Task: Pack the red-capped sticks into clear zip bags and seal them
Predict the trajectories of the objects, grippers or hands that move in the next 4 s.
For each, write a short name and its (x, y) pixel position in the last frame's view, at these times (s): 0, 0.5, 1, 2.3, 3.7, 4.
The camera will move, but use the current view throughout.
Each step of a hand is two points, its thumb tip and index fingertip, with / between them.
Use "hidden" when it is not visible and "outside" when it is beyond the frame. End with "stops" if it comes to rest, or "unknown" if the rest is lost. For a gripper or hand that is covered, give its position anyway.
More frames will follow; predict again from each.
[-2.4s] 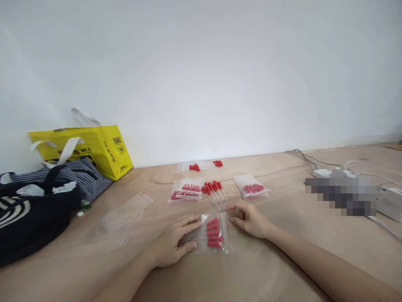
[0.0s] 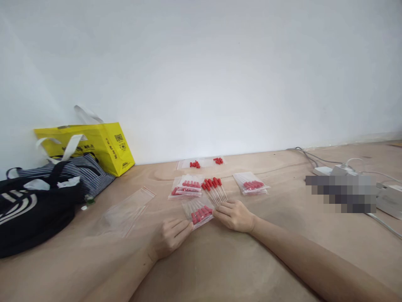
clear zip bag filled with red-capped sticks: (199, 212) (197, 212) (195, 211) (196, 211) (217, 191) (244, 180)
left hand: (191, 229)/(196, 229) (194, 227)/(200, 227) (194, 226)/(200, 227) (188, 226)/(195, 225) (156, 203)/(152, 200) (150, 212)/(135, 219)
right hand: (217, 216)/(214, 216) (209, 223)/(209, 221) (206, 225)/(207, 226) (210, 218)/(208, 217) (235, 194)/(235, 195) (255, 182)/(254, 184)

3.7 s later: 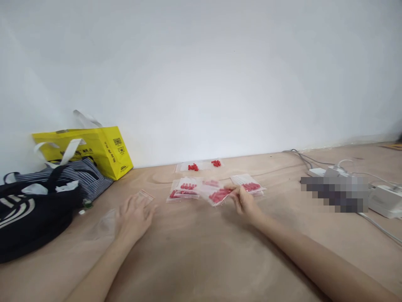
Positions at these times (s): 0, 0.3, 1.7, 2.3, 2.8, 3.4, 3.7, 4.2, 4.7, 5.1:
clear zip bag filled with red-capped sticks: (215, 193) (242, 183) stops
clear zip bag with red seal line: (119, 216) (133, 210) (204, 235) (205, 234) (206, 235) (205, 231) (205, 233) (202, 229) stops
empty clear zip bag: (108, 225) (117, 218) (158, 229) (156, 227) (156, 227) (156, 227) (156, 227) (156, 227) (147, 226) (153, 231)
red-capped clear stick: hidden hidden (234, 197) (219, 209) (211, 220) (207, 223) (203, 227) (201, 221) stops
left hand: (155, 206)/(151, 203) (149, 215)/(134, 223) (215, 251)/(209, 216) (214, 250)/(209, 215) (214, 249)/(211, 213) (201, 251)/(204, 216) (203, 248)/(208, 220) (192, 244)/(196, 217) (189, 242)/(186, 207) (164, 213)/(158, 202)
right hand: (233, 196)/(233, 198) (252, 184)/(251, 186) (233, 190)/(236, 180) (225, 205)/(226, 207) (217, 222)/(219, 218) (218, 226)/(221, 223) (216, 228)/(214, 228) (217, 187)/(217, 184) unknown

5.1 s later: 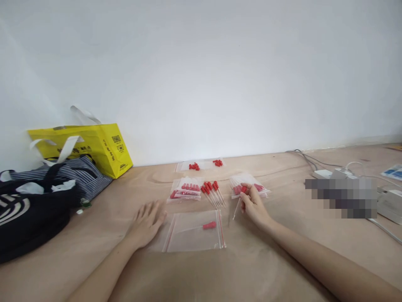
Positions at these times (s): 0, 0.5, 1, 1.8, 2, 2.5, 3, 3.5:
clear zip bag with red seal line: (200, 232) (199, 231) (209, 229) (210, 230) (211, 229) (211, 230) (212, 228) hidden
empty clear zip bag: (153, 233) (139, 229) stops
red-capped clear stick: (239, 202) (230, 210) (232, 208) (211, 224) stops
left hand: (163, 214)/(158, 202) (187, 238)/(195, 214) (199, 243)/(204, 214) (198, 245)/(207, 219) (194, 246)/(201, 220) (194, 252)/(200, 224) (195, 250)/(201, 221) unknown
right hand: (240, 193)/(240, 185) (238, 201)/(240, 198) (239, 200)/(240, 200) (227, 212)/(226, 212) (224, 191)/(223, 193) (215, 180)/(216, 182) (251, 188)/(251, 190) (254, 189)/(254, 193)

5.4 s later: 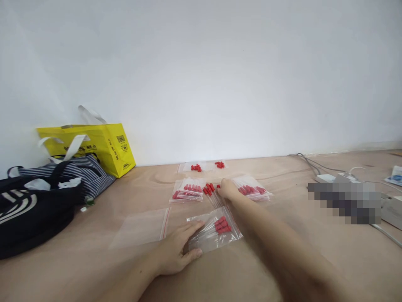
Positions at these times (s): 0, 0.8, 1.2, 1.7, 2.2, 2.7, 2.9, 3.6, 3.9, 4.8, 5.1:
red-capped clear stick: (220, 192) (240, 203) (221, 213) (214, 222) (214, 222) (214, 222) (214, 222) (214, 222) (214, 222) hidden hidden
red-capped clear stick: hidden (215, 194) (215, 194) (215, 194) (215, 193) (224, 190) (238, 192) (249, 206) (243, 210) (215, 222) hidden
right hand: (220, 189)/(220, 188) (244, 196)/(247, 194) (227, 208)/(229, 208) (229, 202)/(228, 205) (210, 193)/(213, 192) (222, 195)/(224, 190) (233, 194)/(235, 185) (252, 195)/(253, 196) (246, 201)/(247, 205) (226, 221)/(229, 223) (227, 224)/(224, 228)

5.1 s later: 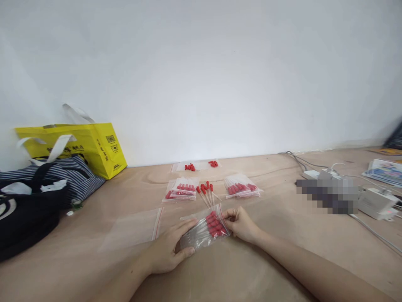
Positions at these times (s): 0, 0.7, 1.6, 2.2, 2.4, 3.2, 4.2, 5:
clear zip bag with red seal line: (205, 228) (195, 231) (188, 223) (190, 221) (190, 220) (191, 220) (188, 217) (187, 216)
left hand: (191, 250)/(198, 222) (175, 224)/(186, 214) (195, 261)/(197, 219) (190, 249)/(198, 246) (182, 248)/(191, 243) (177, 241)/(184, 239) (185, 234)/(190, 235) (179, 237)/(188, 233)
right hand: (219, 222)/(216, 225) (221, 229)/(214, 226) (198, 244)/(199, 233) (214, 229)/(209, 229) (212, 237)/(208, 229) (211, 226)/(211, 227) (192, 233)/(195, 233) (189, 231)/(190, 232)

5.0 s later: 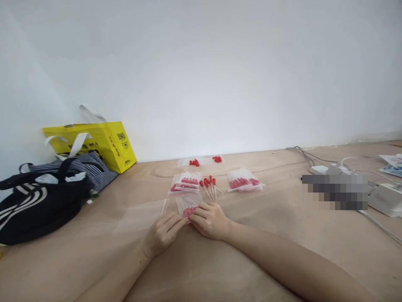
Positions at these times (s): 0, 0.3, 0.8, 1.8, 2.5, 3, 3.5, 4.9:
clear zip bag with red seal line: (190, 206) (187, 206) (191, 209) (188, 208) (192, 209) (194, 207) (214, 199) (256, 180)
empty clear zip bag: (141, 217) (141, 217) (141, 217) (141, 217) (141, 217) (141, 217) (141, 217) (185, 217)
left hand: (182, 224)/(190, 222) (181, 222)/(189, 221) (178, 224)/(187, 224) (185, 222)/(191, 222) (179, 223)/(188, 222) (184, 225)/(191, 224) (182, 221)/(186, 211) (196, 255)/(202, 221)
right hand: (191, 220)/(193, 221) (190, 220)/(193, 222) (211, 215)/(210, 215) (209, 219)/(206, 219) (204, 219)/(203, 219) (197, 222)/(196, 221) (227, 195)/(223, 196) (210, 184)/(213, 183)

